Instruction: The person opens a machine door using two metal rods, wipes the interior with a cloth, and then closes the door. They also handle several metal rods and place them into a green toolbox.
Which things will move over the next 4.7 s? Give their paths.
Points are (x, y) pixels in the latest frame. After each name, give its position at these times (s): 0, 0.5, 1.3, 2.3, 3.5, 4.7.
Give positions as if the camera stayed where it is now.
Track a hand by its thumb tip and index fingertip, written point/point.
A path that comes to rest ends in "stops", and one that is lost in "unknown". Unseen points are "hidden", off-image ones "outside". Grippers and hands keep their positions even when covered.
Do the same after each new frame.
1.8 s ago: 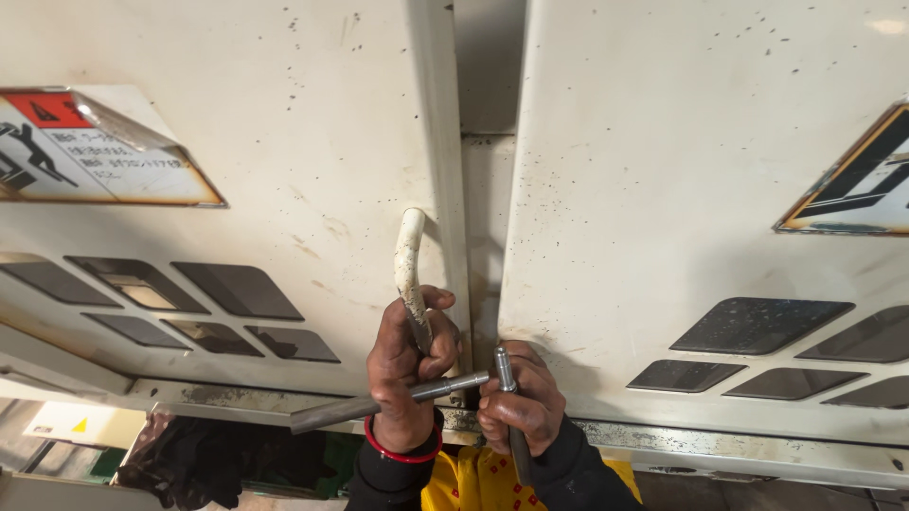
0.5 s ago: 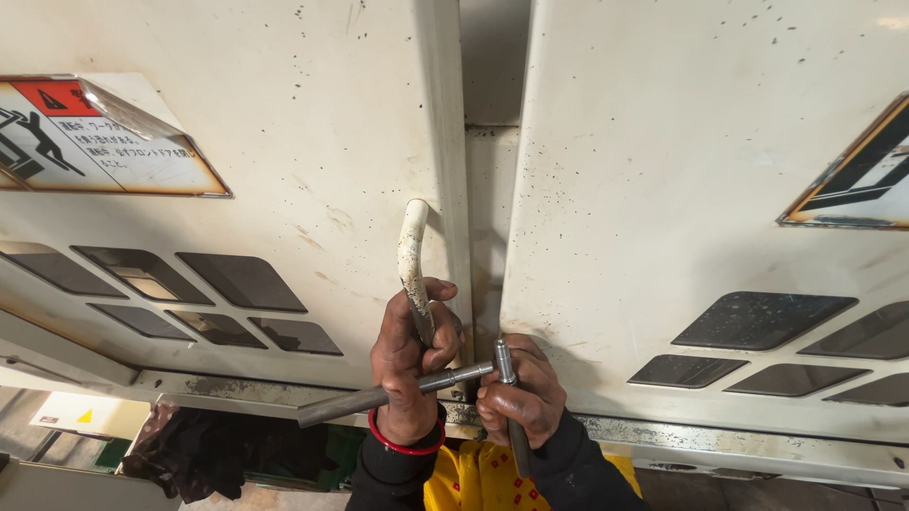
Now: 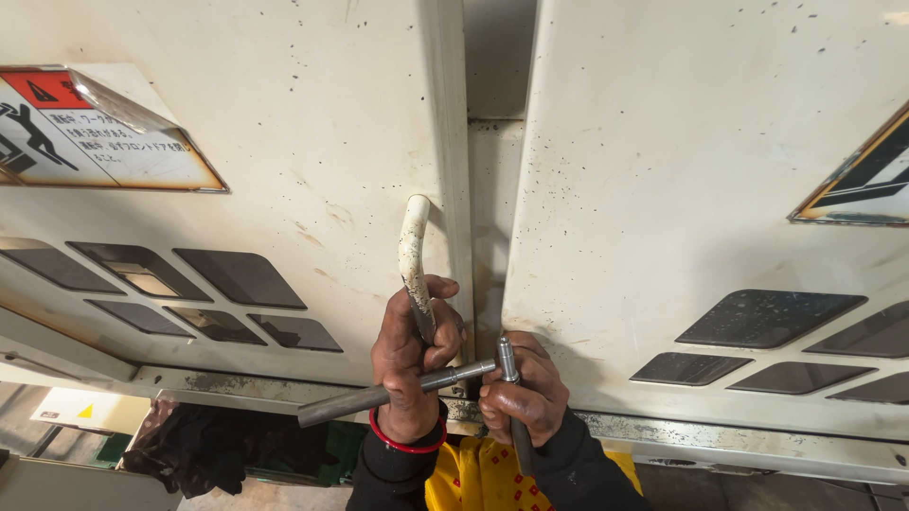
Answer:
left hand: (383, 381)/(425, 275) (382, 383)/(428, 276) (377, 384)/(442, 285) (374, 383)/(434, 280) (387, 381)/(430, 277) (386, 379)/(429, 274)

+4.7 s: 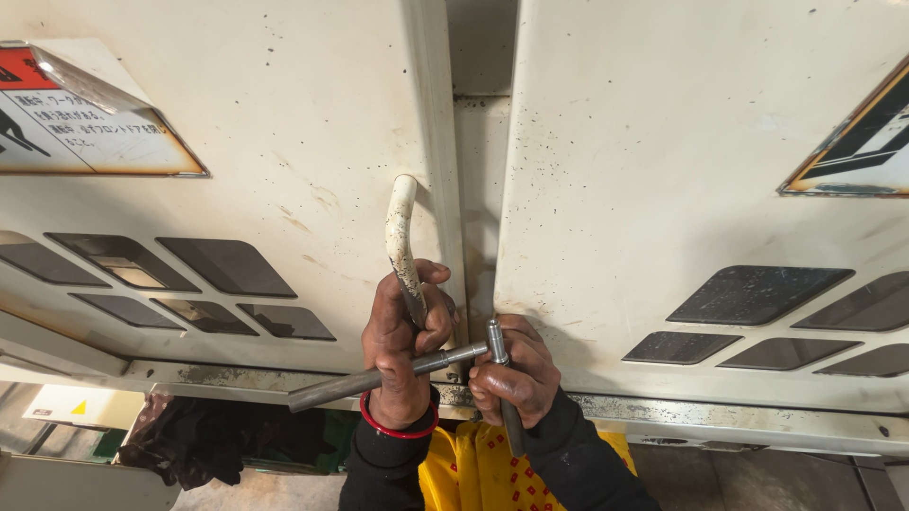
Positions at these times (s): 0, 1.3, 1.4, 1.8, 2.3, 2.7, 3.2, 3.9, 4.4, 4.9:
cream sliding machine door with handle: (247, 192) (244, 189) (244, 190) (245, 187) (246, 189) (249, 186) (235, 186) (226, 189) stops

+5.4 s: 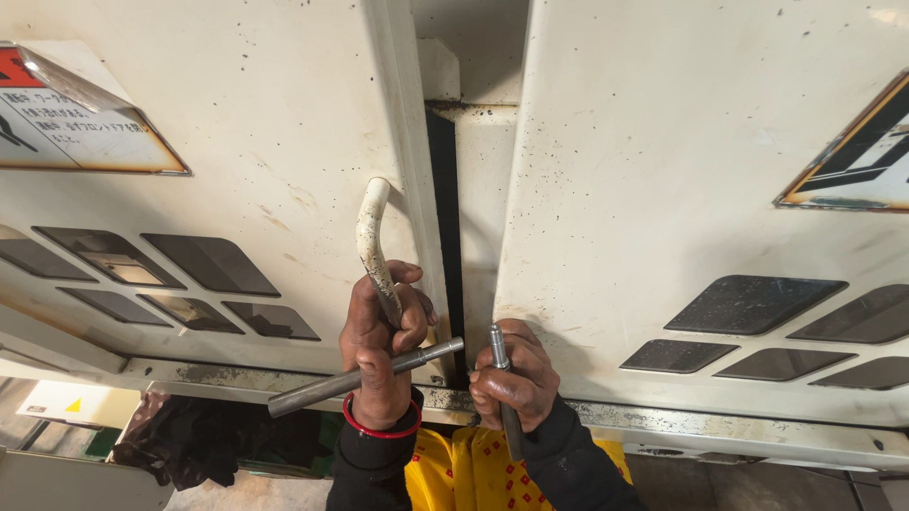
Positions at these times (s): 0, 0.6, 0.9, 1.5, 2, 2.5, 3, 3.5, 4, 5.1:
cream sliding machine door with handle: (226, 190) (226, 190) (227, 188) (227, 190) (230, 188) (229, 190) (232, 188) (205, 183) (114, 185) (92, 183)
steel rod with machined tip: (366, 376) (368, 376) (369, 376) (369, 378) (371, 377) (370, 376) (366, 374) (343, 372) (292, 379) (278, 381)
left hand: (356, 358)/(412, 270) (359, 359)/(412, 269) (360, 359)/(413, 269) (360, 362)/(412, 269) (361, 360)/(414, 272) (362, 357)/(415, 270) (360, 359)/(400, 263) (342, 351)/(395, 268) (272, 354)/(321, 260) (257, 354)/(303, 262)
right hand: (473, 372)/(482, 380) (473, 371)/(483, 380) (471, 370)/(484, 378) (471, 373)/(483, 381) (473, 372)/(483, 381) (474, 372)/(483, 380) (475, 374)/(483, 382) (475, 373)/(484, 383) (480, 386)/(489, 384) (481, 393)/(495, 389)

